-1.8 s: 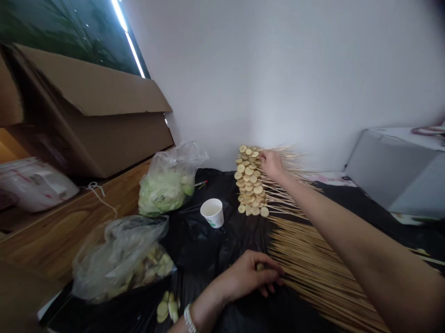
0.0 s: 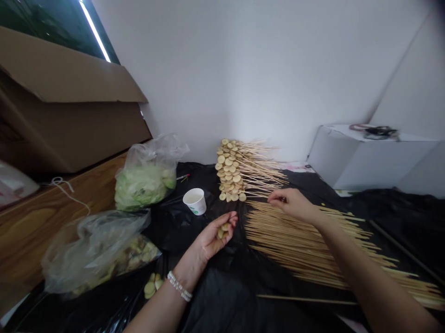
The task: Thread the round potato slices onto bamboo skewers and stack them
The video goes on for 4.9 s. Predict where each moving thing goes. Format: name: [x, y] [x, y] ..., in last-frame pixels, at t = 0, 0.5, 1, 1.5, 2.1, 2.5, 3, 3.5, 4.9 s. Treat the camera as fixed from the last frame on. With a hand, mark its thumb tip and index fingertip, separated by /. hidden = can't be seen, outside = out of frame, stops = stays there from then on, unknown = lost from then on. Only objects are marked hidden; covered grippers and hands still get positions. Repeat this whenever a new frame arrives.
bamboo skewer: hidden hidden hidden [277, 206] [258, 213] [259, 231] [260, 233] [275, 212] [279, 214]
left hand: [230, 216]/[234, 214] [234, 227]/[237, 211] [236, 224]/[239, 212] [236, 223]/[239, 213] [223, 209]/[242, 212] [220, 207]/[240, 210] [221, 207]/[242, 211] [224, 209]/[241, 211] [227, 212]/[239, 210]
right hand: [272, 201]/[269, 204] [277, 213]/[276, 217] [271, 210]/[270, 216] [271, 211]/[269, 213] [257, 217]/[248, 209] [243, 230]/[239, 223] [244, 232]/[239, 227] [263, 208]/[261, 211] [268, 215]/[270, 213]

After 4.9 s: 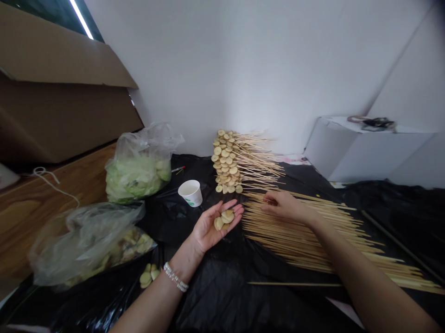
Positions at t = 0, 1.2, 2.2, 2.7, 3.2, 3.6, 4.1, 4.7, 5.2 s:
bamboo skewer: [275, 205] [273, 209] [263, 211] [253, 221] [255, 221] [254, 220] [260, 216] stops
round potato slice: [227, 215] [228, 214] [229, 215] [231, 217] [236, 215] [232, 215] [232, 212] [225, 204] [223, 205]
left hand: [224, 203]/[235, 202] [224, 203]/[234, 202] [217, 199]/[237, 201] [215, 198]/[239, 202] [222, 201]/[242, 207] [227, 207]/[236, 210] [229, 211]/[231, 204] [226, 207]/[228, 199] [223, 205]/[226, 200]
right hand: [264, 206]/[266, 205] [266, 210]/[268, 217] [252, 209]/[243, 208] [238, 222]/[233, 219] [244, 214]/[237, 215] [247, 222]/[235, 213] [244, 215]/[242, 207] [252, 212]/[243, 206] [252, 214]/[243, 210]

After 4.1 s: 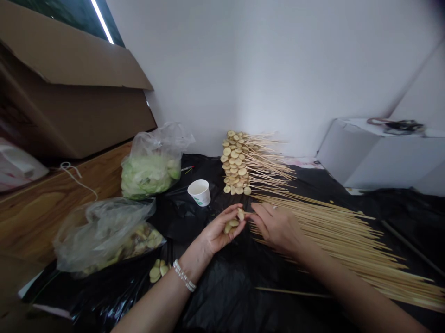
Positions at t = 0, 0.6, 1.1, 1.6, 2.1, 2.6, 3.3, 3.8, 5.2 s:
round potato slice: [241, 214] [234, 205] [232, 205] [232, 206] [233, 207] [235, 208] [237, 209] [238, 209] [233, 206]
right hand: [253, 217]/[251, 209] [261, 215]/[252, 208] [261, 216]/[252, 212] [260, 218]/[251, 212] [258, 218]/[253, 220] [259, 220]/[253, 222] [258, 223]/[253, 225] [259, 223]/[253, 225] [255, 218]/[255, 222]

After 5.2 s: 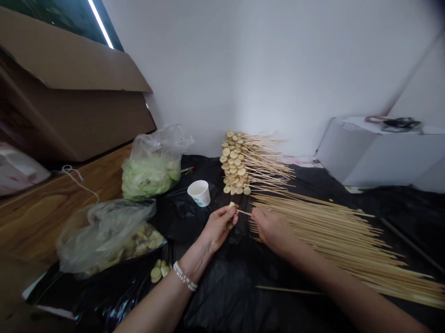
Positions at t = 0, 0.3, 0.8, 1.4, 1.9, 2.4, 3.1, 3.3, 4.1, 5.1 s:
bamboo skewer: [268, 220] [268, 221] [266, 222] [260, 220] [256, 218] [254, 216] [248, 218] [249, 219] [251, 215] [260, 209]
round potato slice: [232, 206] [233, 206] [235, 208] [241, 210] [237, 209] [238, 209] [235, 213] [236, 213] [238, 212] [247, 207]
round potato slice: hidden hidden hidden hidden hidden hidden [241, 224] [242, 230] [237, 224] [226, 202]
round potato slice: hidden hidden [233, 227] [236, 231] [233, 229] [235, 229] [232, 226] [234, 228] [230, 228] [220, 222]
left hand: [238, 208]/[238, 208] [239, 208]/[239, 209] [242, 210]/[242, 210] [245, 212]/[246, 213] [244, 211]/[244, 212] [246, 212]/[246, 213] [223, 200]/[247, 203] [226, 201]/[249, 209] [231, 204]/[243, 209] [223, 203]/[225, 201]
right hand: [255, 218]/[255, 222] [255, 218]/[254, 222] [253, 218]/[253, 222] [252, 218]/[251, 224] [252, 218]/[252, 224] [253, 218]/[250, 222] [244, 225]/[244, 225] [247, 219]/[242, 219] [249, 216]/[246, 216] [258, 210]/[253, 214]

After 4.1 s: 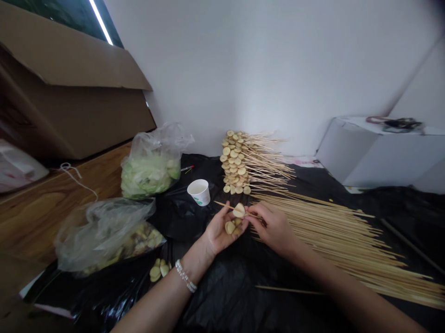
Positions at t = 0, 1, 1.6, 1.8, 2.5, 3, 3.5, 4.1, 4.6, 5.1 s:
bamboo skewer: [251, 215] [261, 209] [260, 212] [259, 212] [259, 212] [260, 213] stops
round potato slice: [238, 211] [247, 206] [246, 209] stops
round potato slice: [237, 223] [226, 201] [222, 200] [223, 200] [223, 201] [223, 202] [226, 203] stops
round potato slice: [230, 228] [220, 221] [218, 220] [218, 220] [218, 221] [218, 221] [224, 222] stops
left hand: [231, 203]/[243, 208] [223, 202]/[225, 200] [221, 201]/[221, 198] [221, 202]/[221, 198] [222, 202]/[222, 199] [222, 202]/[222, 199] [227, 203]/[226, 202] [227, 201]/[229, 200] [231, 202]/[231, 200] [227, 200]/[229, 201]
right hand: [249, 216]/[246, 216] [258, 209]/[253, 214] [257, 212]/[255, 219] [257, 212]/[255, 219] [257, 212]/[257, 220] [257, 212]/[257, 221] [259, 215]/[258, 222] stops

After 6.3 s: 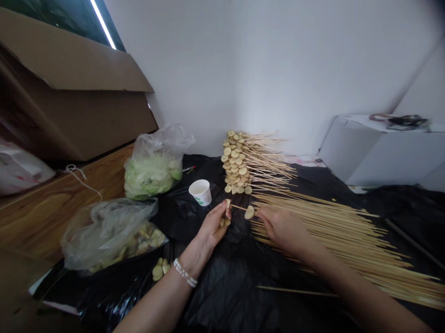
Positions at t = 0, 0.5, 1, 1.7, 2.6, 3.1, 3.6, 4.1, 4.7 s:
bamboo skewer: [264, 216] [264, 218] [264, 220] [263, 222] [260, 219] [260, 219] [254, 217] [250, 229] [251, 227]
round potato slice: [250, 213] [248, 213] [247, 214] [248, 217] [244, 214] [245, 213] [243, 211] [237, 224] [240, 222]
round potato slice: [228, 203] [229, 205] [230, 207] [232, 207] [237, 209] [239, 209] [236, 207] [231, 221] [232, 220]
round potato slice: [225, 222] [227, 224] [228, 224] [230, 226] [233, 228] [234, 229] [233, 226] [237, 232] [238, 235]
left hand: [228, 203]/[229, 202] [232, 203]/[232, 203] [234, 205]/[234, 205] [238, 207]/[238, 209] [241, 207]/[241, 213] [241, 207]/[242, 210] [225, 199]/[245, 204] [232, 203]/[254, 209] [235, 204]/[255, 210]
right hand: [264, 217]/[260, 222] [264, 221]/[256, 222] [262, 222]/[254, 222] [258, 221]/[256, 229] [259, 222]/[252, 225] [257, 218]/[252, 222] [249, 221]/[247, 221] [245, 227]/[243, 232] [248, 223]/[243, 223]

